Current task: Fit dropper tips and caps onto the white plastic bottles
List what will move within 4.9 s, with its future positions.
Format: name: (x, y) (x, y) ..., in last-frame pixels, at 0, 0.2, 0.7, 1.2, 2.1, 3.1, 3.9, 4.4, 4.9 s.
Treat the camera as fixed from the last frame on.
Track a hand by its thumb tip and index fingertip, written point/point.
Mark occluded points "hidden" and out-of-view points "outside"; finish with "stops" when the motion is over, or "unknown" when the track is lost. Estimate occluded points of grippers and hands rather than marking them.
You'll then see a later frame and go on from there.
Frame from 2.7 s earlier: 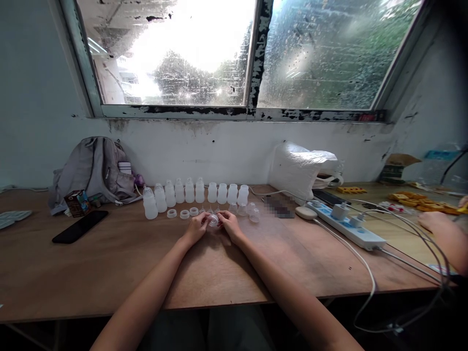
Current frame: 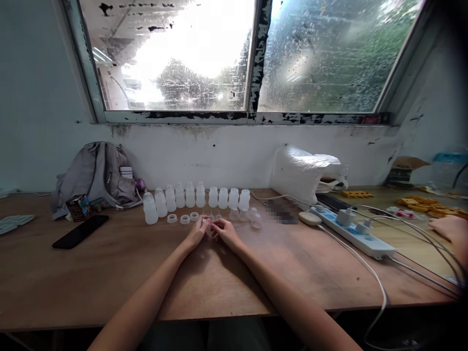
white plastic bottle: (214, 198) (214, 198) (214, 198) (214, 199) (205, 220) (203, 226) (204, 228) (212, 232) (212, 233)
white screw collar ring: (208, 227) (208, 227) (220, 216) (218, 220) (216, 222) (215, 219) (217, 222) stops
clear dropper tip: (210, 224) (209, 224) (220, 212) (220, 217) (220, 220) (220, 217) (221, 220) hidden hidden
left hand: (209, 218)/(210, 218) (207, 219)/(209, 223) (208, 199)/(208, 194) (217, 192)/(216, 191) (210, 224)/(199, 208) (203, 234)/(202, 221) (207, 236)/(206, 224) (215, 229)/(218, 231) (218, 236)/(219, 235)
right hand: (211, 224)/(211, 225) (210, 227)/(211, 228) (225, 216)/(226, 216) (223, 218)/(223, 217) (221, 216)/(220, 217) (222, 213)/(222, 214) (223, 211)/(226, 222) (221, 213)/(212, 217) (220, 214)/(214, 217)

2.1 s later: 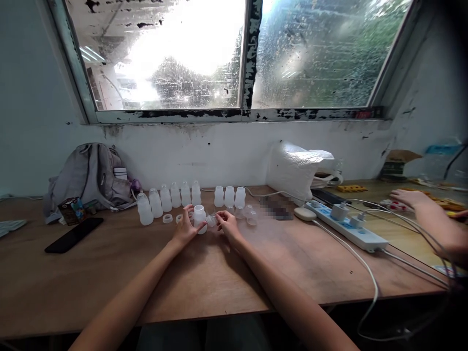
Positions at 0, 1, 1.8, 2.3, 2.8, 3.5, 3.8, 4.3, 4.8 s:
white plastic bottle: (200, 220) (198, 226) (199, 229) (207, 233) (207, 234) (193, 220) (193, 221) (197, 224) (197, 225)
white screw collar ring: (211, 222) (210, 219) (212, 222) (213, 220) (214, 222) (201, 212) (201, 212) (206, 218) (208, 219)
clear dropper tip: (215, 220) (215, 217) (216, 220) hidden hidden (205, 207) (205, 209) (211, 216) (212, 218)
clear plastic cap: hidden hidden hidden hidden hidden hidden (231, 215) (223, 212) (214, 218)
left hand: (205, 225)/(194, 209) (198, 235)/(197, 222) (202, 236)/(201, 225) (209, 230)/(213, 232) (213, 236)/(214, 235) (199, 227)/(191, 212) (198, 228)/(191, 214) (199, 231)/(195, 216) (199, 231)/(197, 217)
right hand: (216, 216)/(216, 217) (217, 214)/(217, 214) (217, 212)/(222, 222) (215, 213)/(207, 218) (214, 215)/(209, 217) (225, 213)/(230, 203) (231, 217)/(231, 209) (227, 209)/(228, 204) (215, 216)/(216, 212)

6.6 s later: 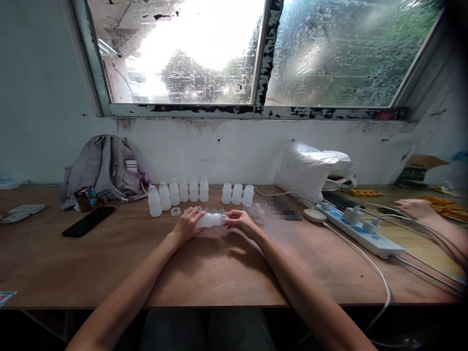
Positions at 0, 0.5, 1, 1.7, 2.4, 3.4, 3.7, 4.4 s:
white plastic bottle: (206, 220) (209, 215) (212, 219) (213, 210) (216, 193) stops
white screw collar ring: (217, 219) (221, 209) (215, 208) (214, 196) hidden (214, 183) stops
white screw collar ring: (190, 212) (190, 212) (190, 212) (190, 212) (190, 212) (190, 213) (190, 214) (199, 214)
clear dropper tip: (222, 219) (225, 207) (216, 203) hidden hidden hidden hidden hidden
clear dropper tip: hidden hidden hidden hidden (222, 212) (222, 212) (222, 212) (207, 225)
clear plastic cap: (223, 219) (226, 207) (216, 202) (214, 190) hidden (214, 178) stops
left hand: (205, 226)/(207, 213) (213, 223)/(208, 208) (215, 228)/(212, 218) (219, 191)/(216, 188) (220, 180)/(216, 178) (196, 208)/(193, 200) (194, 218)/(192, 217) (201, 216)/(200, 211)
right hand: (227, 221)/(225, 217) (231, 209)/(226, 201) (228, 209)/(221, 202) (227, 213)/(224, 210) (227, 216)/(225, 214) (228, 217)/(224, 213) (218, 221)/(218, 212) (209, 229)/(205, 229)

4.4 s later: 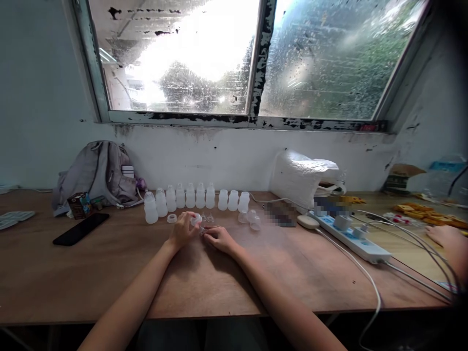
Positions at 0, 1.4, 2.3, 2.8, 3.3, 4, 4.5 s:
white screw collar ring: (196, 220) (203, 228) (209, 230) (211, 230) (211, 230) (194, 220) (197, 222)
clear dropper tip: (203, 231) (209, 223) (212, 227) (212, 227) (213, 228) (195, 216) hidden
left hand: (198, 222)/(196, 217) (204, 223)/(204, 225) (210, 236)/(216, 221) (209, 240)/(214, 224) (211, 229)/(214, 225) (198, 224)/(195, 210) (198, 225)/(199, 216)
right hand: (206, 236)/(201, 235) (214, 233)/(206, 226) (215, 225)/(215, 223) (213, 226)/(214, 225) (215, 227)/(216, 226) (214, 223)/(212, 211) (221, 200)/(225, 196)

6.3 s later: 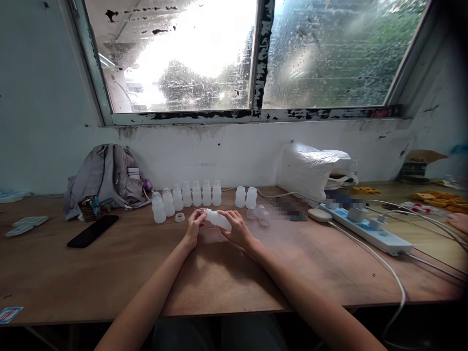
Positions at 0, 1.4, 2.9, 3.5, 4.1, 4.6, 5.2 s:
white plastic bottle: (222, 221) (222, 220) (222, 232) (209, 226) (214, 228) (217, 226) (218, 226)
white screw collar ring: (209, 214) (210, 215) (207, 221) (206, 212) (213, 213) (227, 221) (229, 222)
clear dropper tip: (205, 213) (205, 214) (197, 214) (205, 205) (213, 206) (232, 218) (234, 220)
clear plastic cap: (251, 214) (251, 214) (251, 214) (248, 210) (246, 206) (236, 212) (234, 220)
left hand: (206, 213)/(206, 210) (205, 214)/(206, 211) (212, 215)/(210, 215) (214, 218)/(206, 206) (220, 222)/(213, 211) (225, 233)/(221, 218) (224, 232)/(222, 220)
right hand: (223, 227)/(217, 212) (225, 227)/(219, 212) (222, 226)/(215, 235) (235, 214)/(234, 206) (248, 200)/(250, 198) (241, 203)/(241, 205) (235, 209)/(233, 215)

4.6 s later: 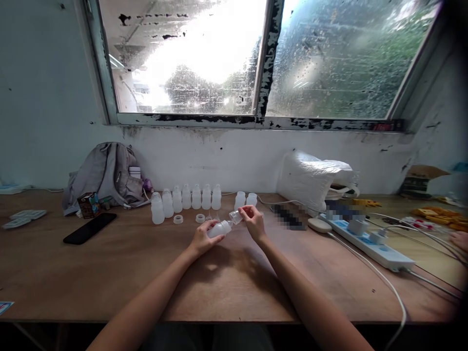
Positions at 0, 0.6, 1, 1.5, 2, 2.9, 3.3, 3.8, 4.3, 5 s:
white plastic bottle: (216, 231) (216, 231) (214, 234) (210, 234) (214, 237) (215, 241) (216, 241) (219, 244) (219, 242) (214, 229)
white screw collar ring: (226, 226) (228, 228) (227, 232) (224, 234) (227, 235) (228, 240) (229, 241) (231, 243) (230, 241) (215, 215)
clear dropper tip: (231, 223) (233, 226) (233, 231) (234, 232) (234, 234) (234, 240) (234, 241) (237, 244) (235, 240) (215, 209)
clear plastic cap: (235, 217) (233, 226) (234, 232) (230, 233) (236, 234) (236, 240) (235, 241) (238, 244) (236, 241) (215, 210)
left hand: (223, 238)/(220, 222) (222, 238)/(220, 225) (221, 241)/(221, 226) (217, 242)/(218, 227) (219, 244)/(221, 228) (220, 249)/(224, 234) (222, 250)/(224, 235) (224, 252)/(224, 239) (223, 251)/(226, 234) (219, 242)/(215, 224)
right hand: (240, 209)/(241, 211) (234, 215)/(232, 221) (231, 218)/(225, 227) (226, 223)/(225, 231) (233, 218)/(224, 229) (232, 220)/(228, 233) (230, 223)/(228, 233) (228, 227)/(227, 234) (228, 223)/(228, 232) (220, 232)/(219, 222)

